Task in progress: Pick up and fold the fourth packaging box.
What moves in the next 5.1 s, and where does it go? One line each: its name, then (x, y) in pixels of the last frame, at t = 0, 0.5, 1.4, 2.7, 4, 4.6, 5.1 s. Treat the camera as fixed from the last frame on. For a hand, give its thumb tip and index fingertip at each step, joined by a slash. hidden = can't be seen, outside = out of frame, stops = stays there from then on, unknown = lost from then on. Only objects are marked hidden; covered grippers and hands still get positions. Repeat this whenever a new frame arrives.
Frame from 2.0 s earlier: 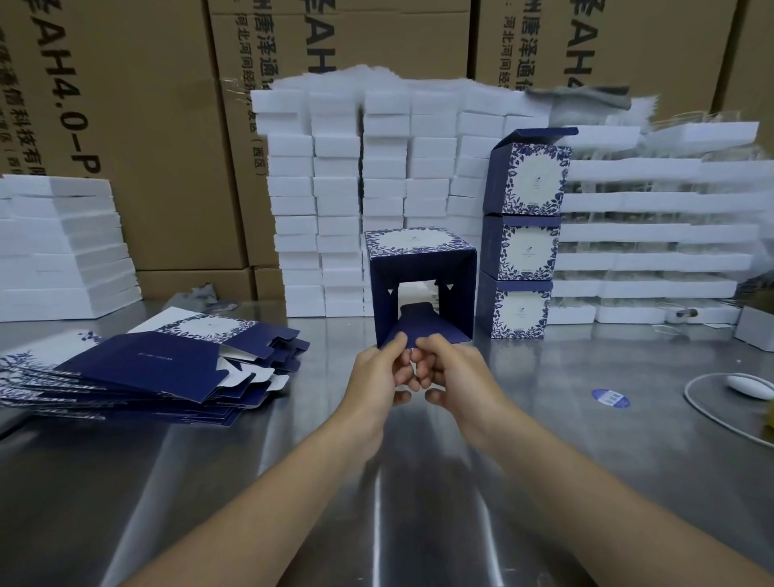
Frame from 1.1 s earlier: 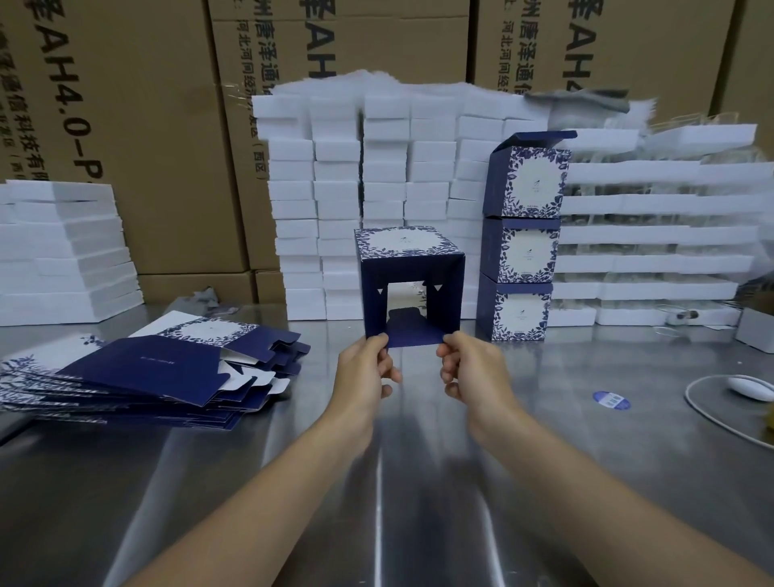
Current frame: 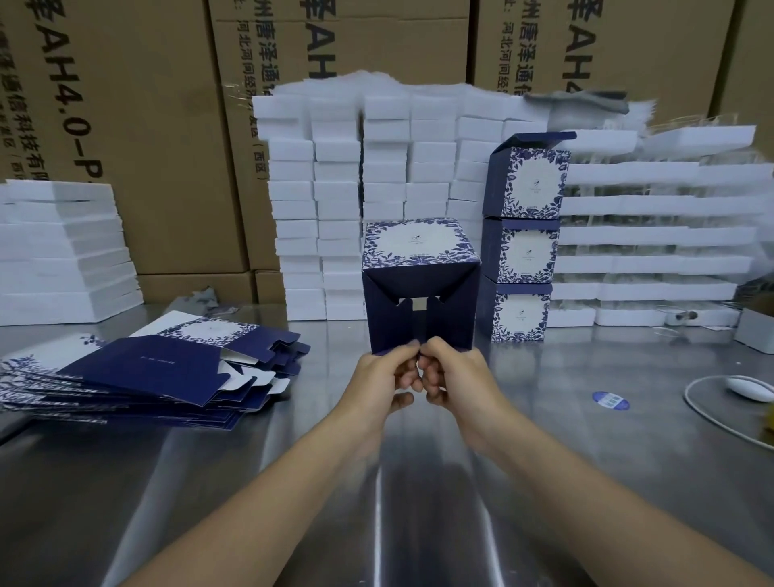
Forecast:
navy floral packaging box: (420, 286) (424, 282) (430, 314) (408, 327) (407, 325) (407, 342) (405, 338)
left hand: (420, 344)/(422, 374) (394, 344)/(387, 361) (392, 325)/(383, 296) (412, 327)/(361, 267) (384, 306)/(362, 258) (387, 320)/(372, 281) (380, 334)/(373, 281)
right hand: (418, 351)/(419, 371) (435, 345)/(436, 359) (454, 324)/(475, 277) (432, 315)/(452, 269) (434, 315)/(449, 270) (430, 322)/(444, 289) (433, 326)/(439, 288)

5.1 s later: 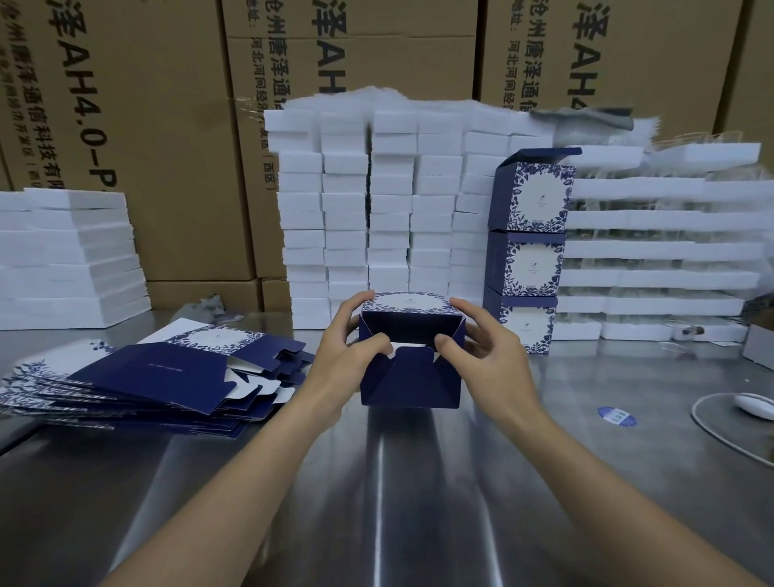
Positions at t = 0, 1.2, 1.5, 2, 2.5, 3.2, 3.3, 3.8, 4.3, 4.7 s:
navy floral packaging box: (411, 350) (402, 348) (401, 350) (404, 351) (405, 349) (395, 343) (395, 343) (410, 374) (402, 356) (425, 353)
left hand: (386, 346)/(380, 293) (398, 354)/(363, 295) (391, 357)/(360, 295) (394, 353)/(361, 291) (382, 339)/(362, 289) (343, 281)/(333, 266) (359, 285)/(335, 268) (375, 313)/(375, 319) (332, 330)/(333, 329) (364, 332)/(369, 330)
right hand: (439, 339)/(445, 300) (421, 355)/(443, 303) (418, 360)/(442, 305) (418, 360)/(443, 305) (438, 336)/(447, 300) (451, 364)/(445, 311) (449, 368)/(442, 316) (449, 317)/(458, 318) (482, 345)/(482, 327) (424, 362)/(405, 355)

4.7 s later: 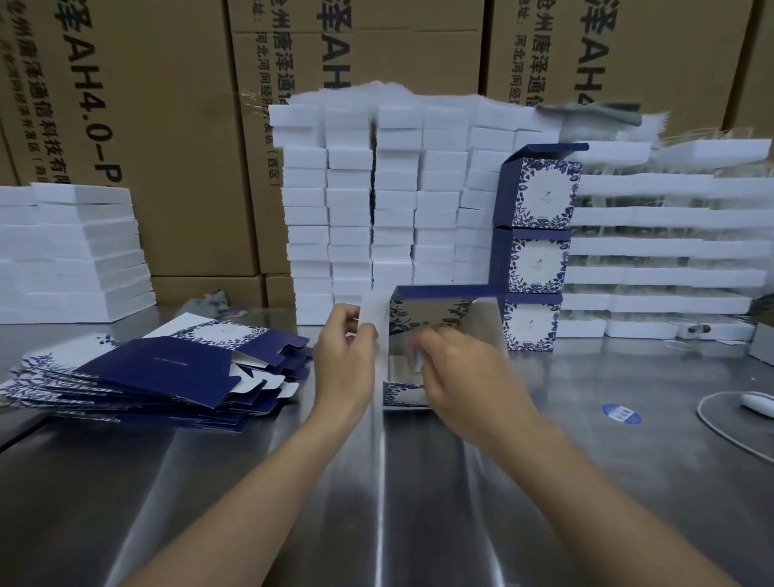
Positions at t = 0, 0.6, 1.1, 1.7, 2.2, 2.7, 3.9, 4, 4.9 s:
navy floral packaging box: (429, 349) (459, 364) (464, 361) (456, 352) (450, 339) (466, 351) (456, 349) (450, 353) (375, 319)
left hand: (369, 327)/(373, 326) (432, 366)/(445, 345) (435, 352)/(447, 335) (388, 327)/(400, 321) (389, 327)/(393, 306) (414, 339)/(418, 301) (451, 354)/(424, 310) (435, 351)/(413, 316) (348, 330)/(344, 334)
right hand: (429, 358)/(410, 351) (452, 385)/(437, 370) (433, 387)/(429, 378) (445, 351)/(424, 358) (477, 320)/(455, 304) (443, 335)/(439, 338) (458, 297)/(433, 304) (441, 313)/(425, 322) (410, 374)/(422, 386)

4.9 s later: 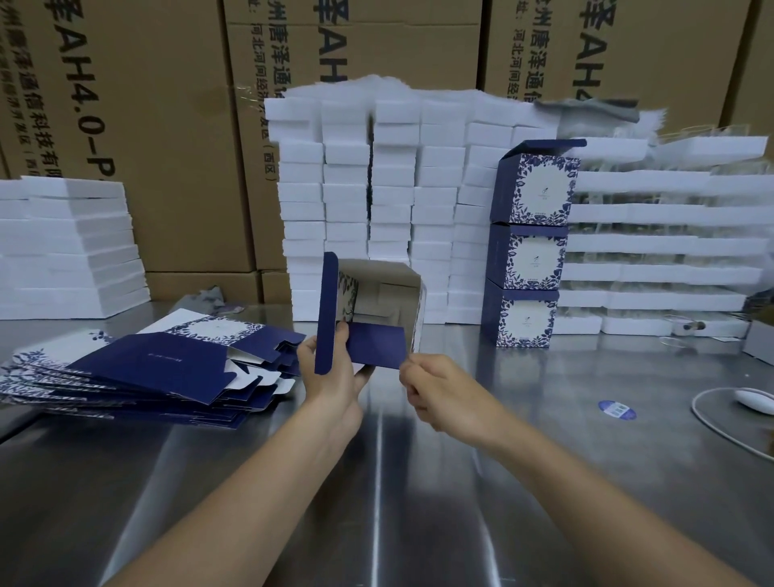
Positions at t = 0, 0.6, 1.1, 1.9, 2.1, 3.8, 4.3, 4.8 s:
navy floral packaging box: (371, 315) (392, 314) (405, 310) (389, 302) (386, 302) (414, 345) (433, 344) (456, 307)
left hand: (344, 326)/(340, 330) (368, 320)/(378, 330) (395, 347)/(418, 384) (363, 344)/(403, 344) (367, 348)/(403, 347) (387, 322)/(396, 351) (412, 334)/(408, 325) (427, 339)/(443, 356)
right hand: (406, 370)/(419, 382) (392, 340)/(381, 396) (409, 352)/(410, 378) (434, 366)/(435, 377) (428, 353)/(429, 374) (437, 320)/(440, 299) (461, 356)/(464, 376) (448, 335)/(433, 353)

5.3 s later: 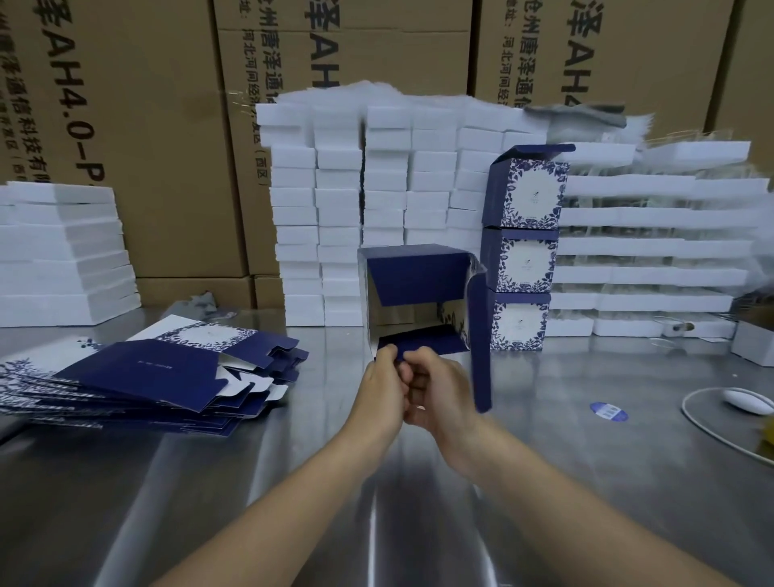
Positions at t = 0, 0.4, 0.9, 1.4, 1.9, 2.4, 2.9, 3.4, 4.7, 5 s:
navy floral packaging box: (421, 305) (419, 302) (415, 303) (394, 301) (404, 323) (406, 374) (407, 381) (406, 384) (404, 377) (404, 377)
left hand: (391, 348)/(421, 391) (397, 347)/(411, 389) (387, 348)/(425, 365) (372, 345)/(409, 347) (358, 317)/(384, 334) (364, 301)/(376, 319) (389, 331)/(370, 314) (414, 357)/(413, 350) (397, 353)/(399, 346) (405, 350)/(405, 347)
right hand: (400, 356)/(402, 380) (401, 362)/(415, 386) (422, 351)/(432, 371) (424, 338)/(424, 370) (440, 345)/(470, 281) (451, 315)/(446, 328) (444, 337)/(431, 337) (423, 360)/(419, 352) (418, 354)/(417, 345) (417, 349)/(414, 348)

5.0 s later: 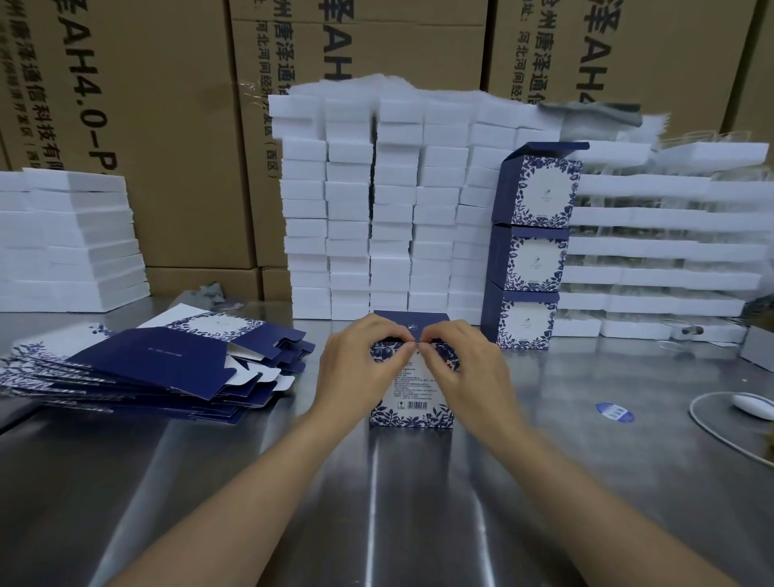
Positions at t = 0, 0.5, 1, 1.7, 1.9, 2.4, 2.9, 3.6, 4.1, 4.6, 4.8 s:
navy floral packaging box: (411, 372) (412, 371) (411, 369) (411, 364) (412, 362) (411, 358) (409, 357) (412, 357) stops
left hand: (413, 344)/(413, 342) (399, 344)/(403, 336) (392, 344)/(391, 336) (386, 336)/(387, 329) (380, 324)/(387, 330) (385, 375)/(399, 312) (410, 355)/(411, 336) (401, 353)/(401, 353) (387, 345)/(393, 348) (383, 365)/(389, 311) (394, 354)/(388, 321)
right hand: (425, 344)/(422, 342) (430, 345)/(432, 340) (437, 343)/(436, 341) (451, 339)/(446, 335) (449, 331)/(450, 343) (438, 380)/(433, 318) (426, 362)/(428, 341) (434, 357)/(436, 362) (443, 356)/(443, 359) (470, 353)/(446, 326) (456, 352)/(441, 332)

